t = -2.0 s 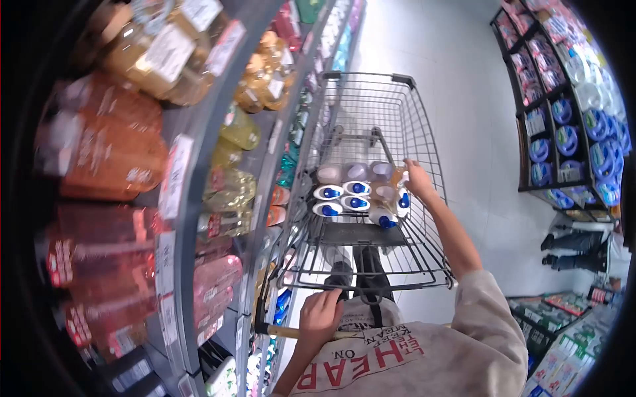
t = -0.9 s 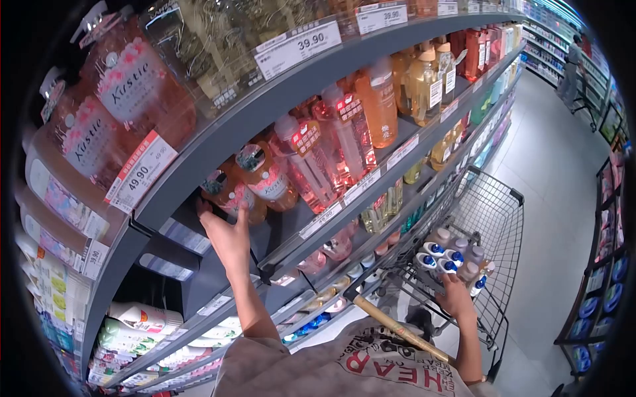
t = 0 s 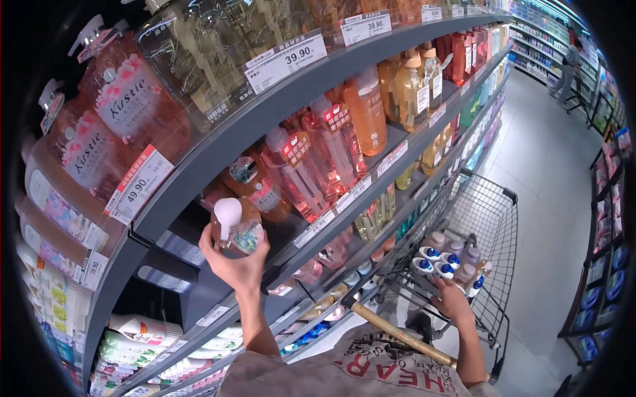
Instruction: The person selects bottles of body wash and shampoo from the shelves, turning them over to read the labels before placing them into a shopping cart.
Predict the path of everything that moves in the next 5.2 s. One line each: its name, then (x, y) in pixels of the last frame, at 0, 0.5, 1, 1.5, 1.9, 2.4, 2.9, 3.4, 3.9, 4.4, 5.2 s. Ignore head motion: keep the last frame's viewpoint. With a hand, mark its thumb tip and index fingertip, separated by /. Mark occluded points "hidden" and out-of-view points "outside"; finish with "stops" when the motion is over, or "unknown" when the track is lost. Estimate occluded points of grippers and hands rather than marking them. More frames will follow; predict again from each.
peach body wash bottle with pale pink pump: (237, 226) (367, 292) (444, 292) (450, 279) (461, 255) (462, 217) (442, 229) (447, 226) stops
left hand: (261, 234)/(209, 223) (395, 321)/(350, 281) (449, 303)/(444, 267) (453, 291)/(446, 256) (448, 272)/(444, 244) (402, 301)/(404, 296) (395, 298)/(398, 294) (402, 295)/(404, 290) (402, 288)/(401, 283) (371, 274)/(370, 269) (382, 279)/(384, 276)
right hand: (434, 300)/(436, 283) (421, 300)/(436, 259) (447, 301)/(469, 276) (457, 289)/(467, 255) (469, 256)/(474, 239) (463, 219)/(467, 208) (445, 230)/(446, 219) (455, 230)/(459, 215) (436, 283)/(440, 271) (408, 304)/(408, 281) (420, 299)/(419, 285)

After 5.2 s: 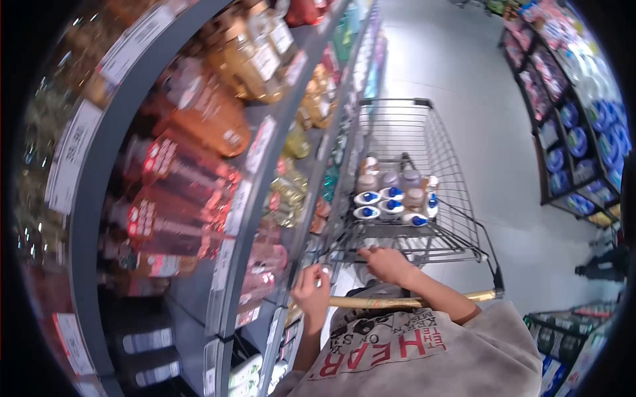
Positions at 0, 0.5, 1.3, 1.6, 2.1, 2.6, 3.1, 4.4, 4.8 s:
clear pink bottle with pink pump: (266, 258) (266, 258) (265, 262) (269, 264) (324, 246) (407, 189) (400, 141) (390, 160) (390, 160)
left hand: (320, 270)/(320, 268) (321, 267)/(320, 265) (266, 259)/(235, 263) (283, 267)/(262, 264) (340, 263)/(324, 242) (370, 225)/(360, 205) (346, 259)/(346, 253) (345, 257)/(343, 251) (264, 294)/(247, 297)
right hand: (372, 266)/(364, 253) (378, 257)/(367, 248) (382, 252)/(372, 243) (381, 254)/(371, 243) (352, 277)/(344, 250) (410, 187)/(422, 170) (401, 142)/(406, 133) (393, 198)/(394, 181) (377, 224)/(374, 208)

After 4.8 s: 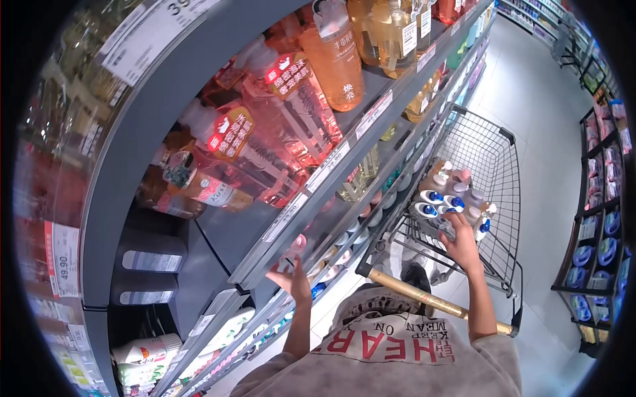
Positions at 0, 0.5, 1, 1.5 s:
clear pink bottle with pink pump: (292, 251) (289, 257) (320, 260) (411, 251)
left hand: (298, 257)/(279, 254) (292, 248)/(272, 242) (336, 266)/(309, 254) (423, 271)/(417, 245)
right hand: (441, 235)/(445, 218) (436, 245)/(437, 229) (395, 271)/(392, 248) (413, 291)/(415, 265)

